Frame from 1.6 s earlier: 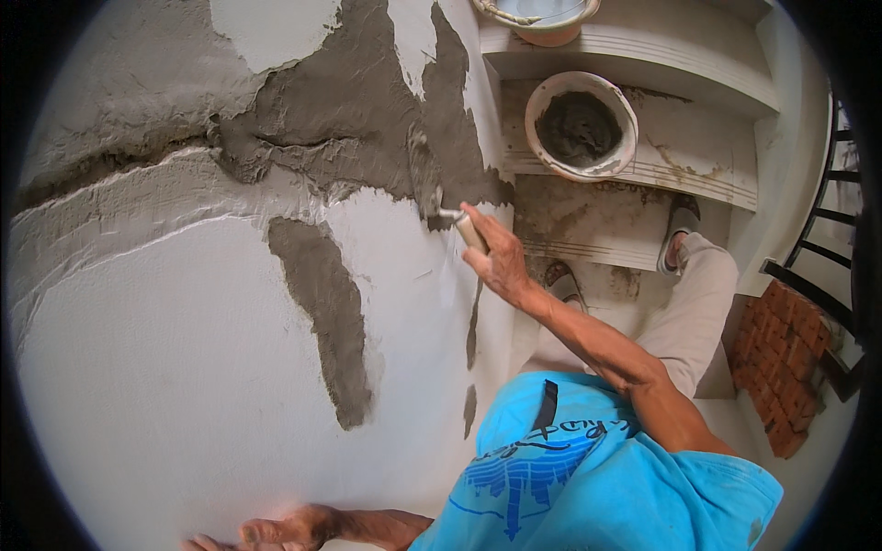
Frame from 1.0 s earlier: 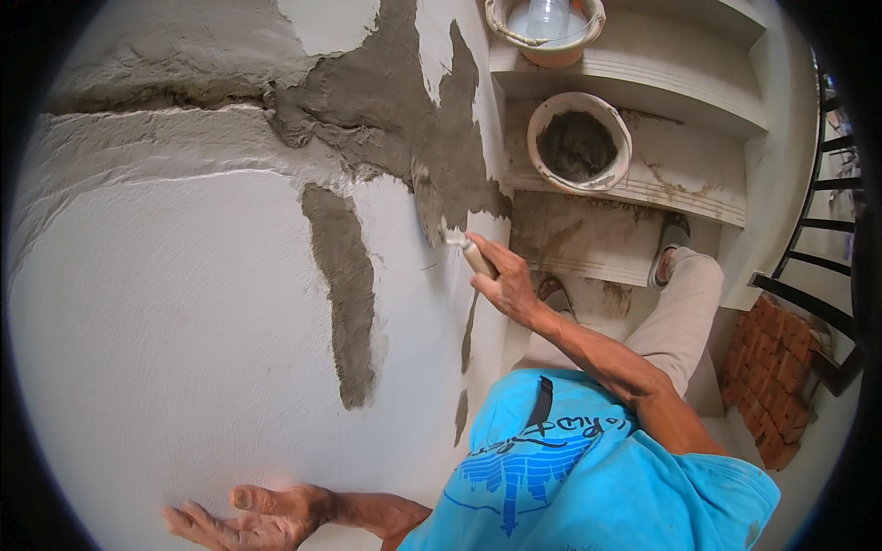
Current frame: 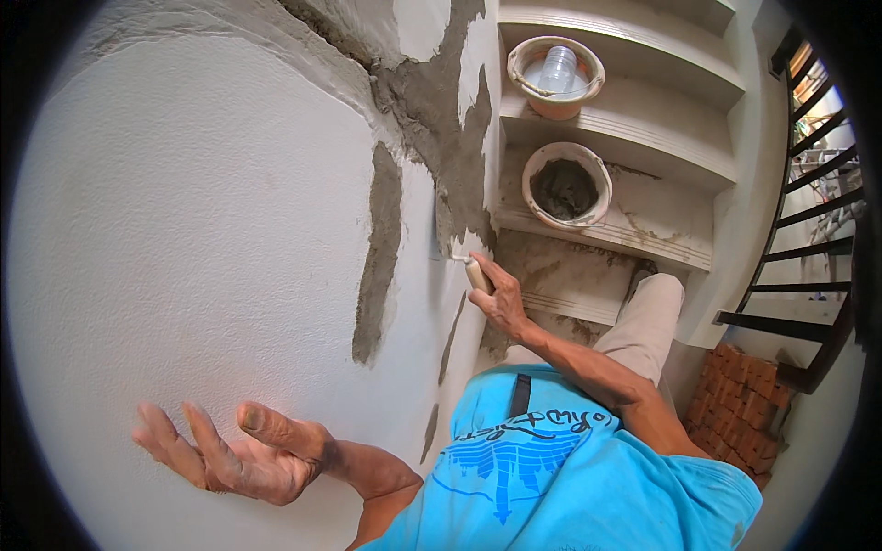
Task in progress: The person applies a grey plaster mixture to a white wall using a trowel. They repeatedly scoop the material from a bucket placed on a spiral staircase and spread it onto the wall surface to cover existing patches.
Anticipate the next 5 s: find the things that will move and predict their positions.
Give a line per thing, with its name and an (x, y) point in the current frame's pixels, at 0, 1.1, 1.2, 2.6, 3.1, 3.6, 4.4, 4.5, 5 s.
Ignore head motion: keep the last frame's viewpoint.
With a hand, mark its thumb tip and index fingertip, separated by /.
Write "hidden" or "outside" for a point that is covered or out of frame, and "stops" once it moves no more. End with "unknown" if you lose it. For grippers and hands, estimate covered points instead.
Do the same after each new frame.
metal trowel with wooden handle: (452, 248) (494, 263) (495, 263) (470, 276) (477, 274) (483, 272) (494, 248) (492, 245) (449, 171)
left hand: (222, 406)/(190, 400) (227, 410)/(202, 402) (227, 410)/(203, 402) (399, 399)/(392, 387) (410, 365)/(402, 331) (412, 354)/(397, 318) (371, 395)/(346, 372) (336, 424)/(303, 411) (264, 468)/(228, 469)
right hand: (474, 294)/(473, 251) (521, 307)/(516, 267) (524, 306)/(519, 268) (500, 297)/(499, 277) (510, 304)/(504, 281) (511, 298)/(509, 279) (522, 281)/(522, 263) (522, 278)/(519, 256) (494, 211)/(481, 175)

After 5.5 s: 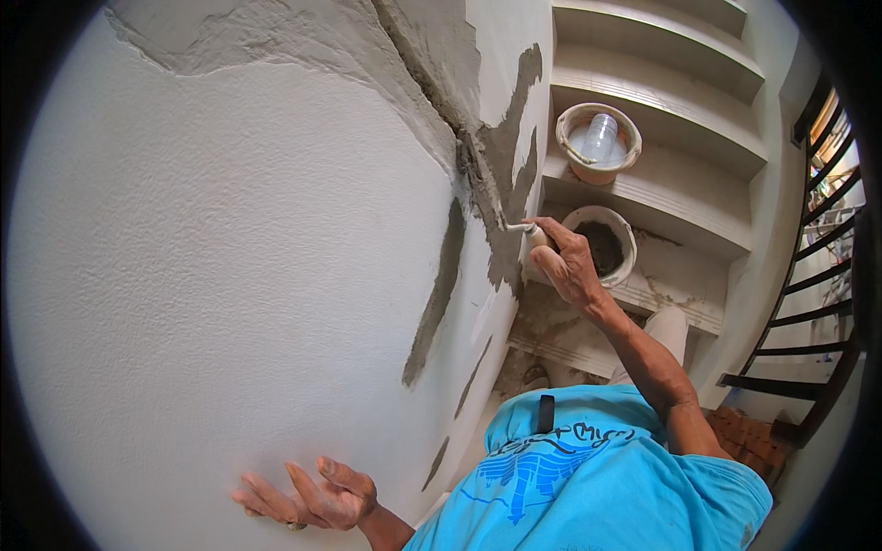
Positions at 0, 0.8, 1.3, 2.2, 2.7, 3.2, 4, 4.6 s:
metal trowel with wooden handle: (502, 218) (485, 224) (500, 235) (488, 205) (480, 223) (495, 229) (485, 235) (492, 262)
left hand: (313, 463)/(282, 455) (312, 463)/(291, 456) (316, 463)/(294, 451) (319, 470)/(300, 455) stops
right hand: (538, 253)/(527, 226) (519, 268)/(526, 258) (533, 278)/(532, 262) (514, 247)/(518, 225) (499, 264)/(510, 251) (511, 273)/(521, 258) (506, 279)/(516, 264) (513, 301)/(523, 286)

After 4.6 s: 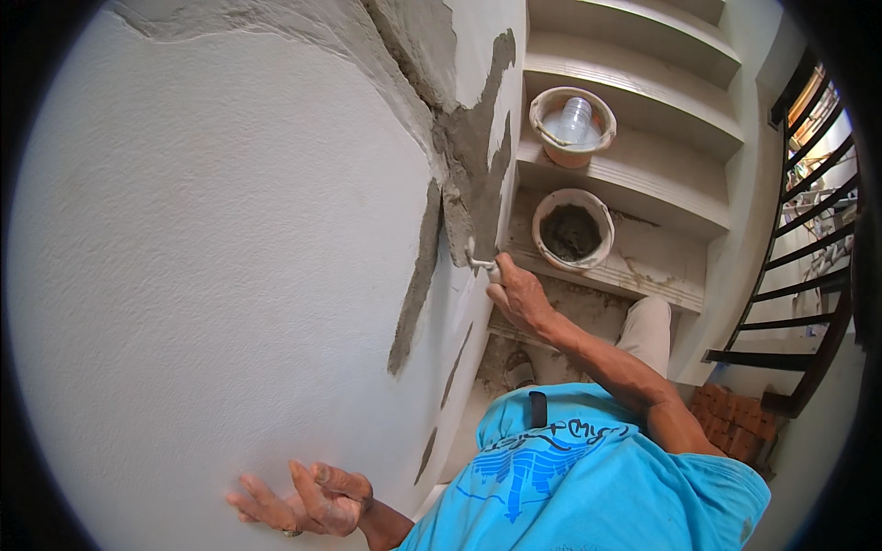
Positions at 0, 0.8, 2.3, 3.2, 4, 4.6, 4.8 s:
metal trowel with wooden handle: (469, 248) (560, 281) (647, 278) (622, 267) (602, 270) (611, 279) (616, 283)
left hand: (304, 472)/(290, 457) (335, 512)/(311, 489) (594, 295)/(600, 280) (536, 229)/(520, 216) (546, 270)/(550, 280) stops
right hand: (492, 287)/(502, 270) (574, 324)/(569, 303) (659, 304)/(641, 297) (631, 308)/(631, 276) (624, 304)/(611, 275) (637, 311)/(622, 284) (642, 315)/(626, 289)

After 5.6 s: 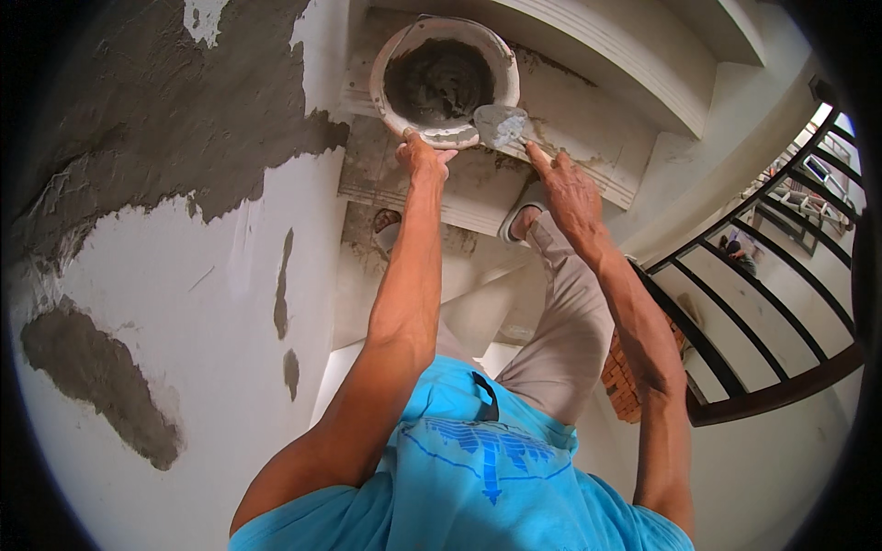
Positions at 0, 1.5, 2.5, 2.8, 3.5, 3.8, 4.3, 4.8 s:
metal trowel with wooden handle: (517, 138) (537, 164) (522, 77) (512, 68) (511, 72) (513, 77) (526, 130) (544, 87)
left hand: (406, 128)/(413, 138) (407, 129)/(411, 142) (399, 105)/(368, 106) (429, 19)/(414, 23) (446, 23)/(432, 36) (445, 23)/(430, 34) (442, 24)/(430, 36) (446, 32)/(437, 43)
right hand: (552, 179)/(534, 143) (566, 200)/(553, 190) (519, 134)/(533, 89) (517, 125)/(528, 80) (523, 136)/(522, 84) (522, 148)/(525, 95) (529, 197)/(536, 146) (539, 158)/(558, 111)

